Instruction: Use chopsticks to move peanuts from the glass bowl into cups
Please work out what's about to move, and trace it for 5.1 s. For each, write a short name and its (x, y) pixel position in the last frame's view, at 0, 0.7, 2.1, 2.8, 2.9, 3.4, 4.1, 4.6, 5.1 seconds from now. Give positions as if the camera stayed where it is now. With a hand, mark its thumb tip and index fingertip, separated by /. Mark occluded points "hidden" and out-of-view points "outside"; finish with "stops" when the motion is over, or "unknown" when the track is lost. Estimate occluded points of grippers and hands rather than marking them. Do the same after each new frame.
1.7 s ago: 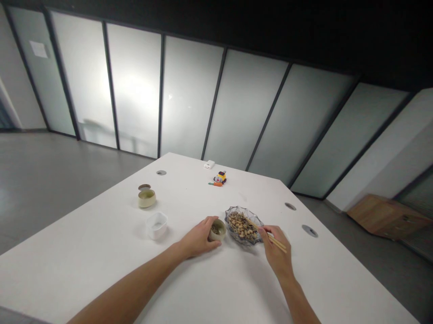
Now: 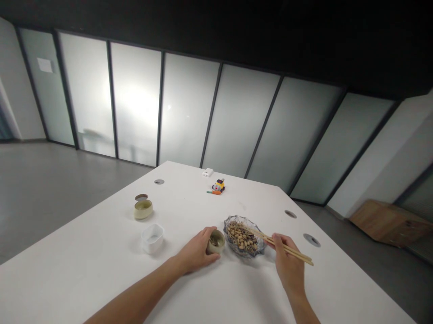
pair of wooden chopsticks: (277, 245) (262, 242) (267, 243) (269, 244) (268, 244) (270, 241) (265, 242) (274, 242) (271, 243)
right hand: (274, 233)/(271, 237) (262, 238)/(259, 241) (264, 237)/(261, 240) (265, 237)/(262, 240) (265, 237)/(262, 240) (275, 235)/(270, 240) (261, 238)/(259, 240) (275, 234)/(269, 237) (273, 235)/(266, 238)

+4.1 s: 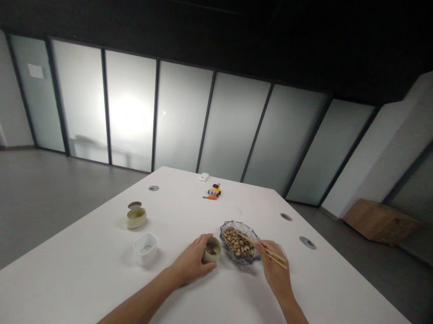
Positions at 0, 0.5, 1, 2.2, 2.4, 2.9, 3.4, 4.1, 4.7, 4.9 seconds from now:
pair of wooden chopsticks: (261, 248) (270, 247) (267, 248) (268, 247) (260, 251) (257, 248) (262, 248) (266, 246) (260, 250) (255, 253)
right hand: (258, 244)/(255, 246) (271, 239)/(265, 242) (269, 240)/(262, 244) (271, 240)/(264, 245) (265, 242)/(258, 248) (253, 245)/(250, 245) (257, 244)/(253, 245) (271, 240)/(264, 244) (265, 243)/(259, 247) (262, 245)/(256, 250)

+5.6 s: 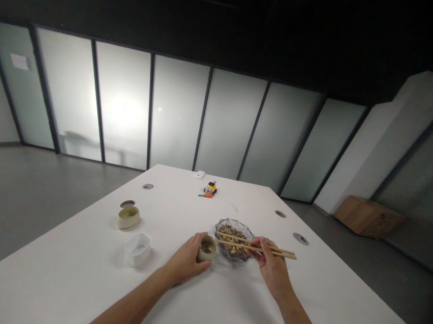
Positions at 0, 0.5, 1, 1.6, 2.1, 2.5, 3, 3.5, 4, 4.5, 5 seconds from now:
pair of wooden chopsticks: (256, 247) (253, 244) (256, 246) (264, 245) (262, 246) (254, 248) (252, 248) (267, 246) (264, 246) (258, 249) (255, 248)
right hand: (263, 238)/(256, 244) (249, 239)/(245, 239) (253, 239)/(249, 242) (266, 236)/(262, 242) (263, 237)/(258, 241) (251, 243)/(248, 243) (248, 244)/(244, 245) (266, 238)/(260, 241) (266, 237)/(259, 241) (253, 244)/(249, 244) (250, 244)/(248, 246)

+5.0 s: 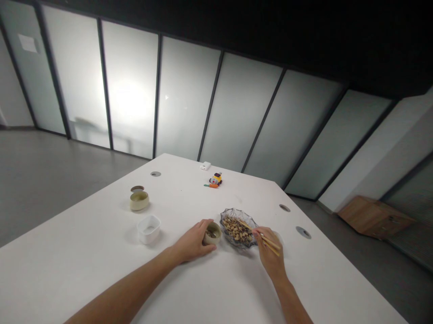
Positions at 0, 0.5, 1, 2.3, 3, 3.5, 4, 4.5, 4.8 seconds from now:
pair of wooden chopsticks: (258, 236) (259, 235) (259, 236) (264, 237) (272, 236) (267, 236) (256, 237) (269, 234) (262, 235)
right hand: (255, 232)/(251, 234) (257, 231)/(253, 233) (255, 231)/(250, 229) (258, 230)/(254, 232) (271, 227)/(264, 229) (263, 229)/(258, 231) (252, 232)/(248, 234) (272, 228)/(264, 231) (267, 229)/(259, 231)

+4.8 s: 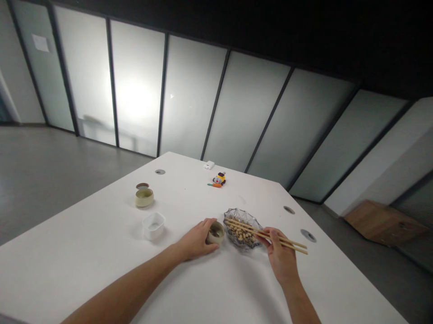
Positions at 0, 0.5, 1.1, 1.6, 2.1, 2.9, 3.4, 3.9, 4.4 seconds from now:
pair of wooden chopsticks: (267, 236) (258, 236) (260, 237) (263, 238) (273, 234) (259, 238) (257, 237) (259, 236) (261, 237)
right hand: (272, 230)/(264, 232) (254, 232)/(250, 234) (257, 232)/(253, 233) (258, 232)/(254, 233) (277, 230)/(270, 233) (254, 233)/(250, 234) (253, 233)/(249, 234) (255, 232)/(251, 233) (257, 232)/(253, 233)

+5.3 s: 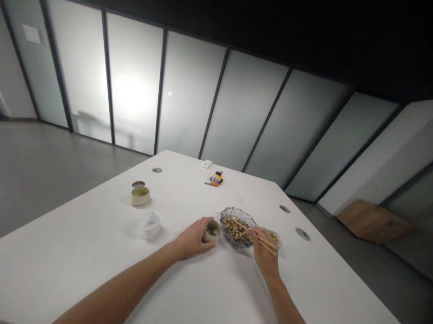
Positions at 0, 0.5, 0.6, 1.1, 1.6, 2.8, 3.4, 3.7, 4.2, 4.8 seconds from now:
pair of wooden chopsticks: (254, 235) (263, 236) (266, 234) (268, 235) (253, 233) (264, 233) (262, 235) stops
right hand: (250, 231)/(247, 232) (258, 229)/(253, 230) (265, 228)/(259, 229) (268, 227)/(261, 230) (250, 228)/(246, 230) (267, 228)/(259, 231) (257, 229)/(254, 231) (255, 231)/(251, 232) (255, 231)/(251, 232) (263, 228)/(257, 231)

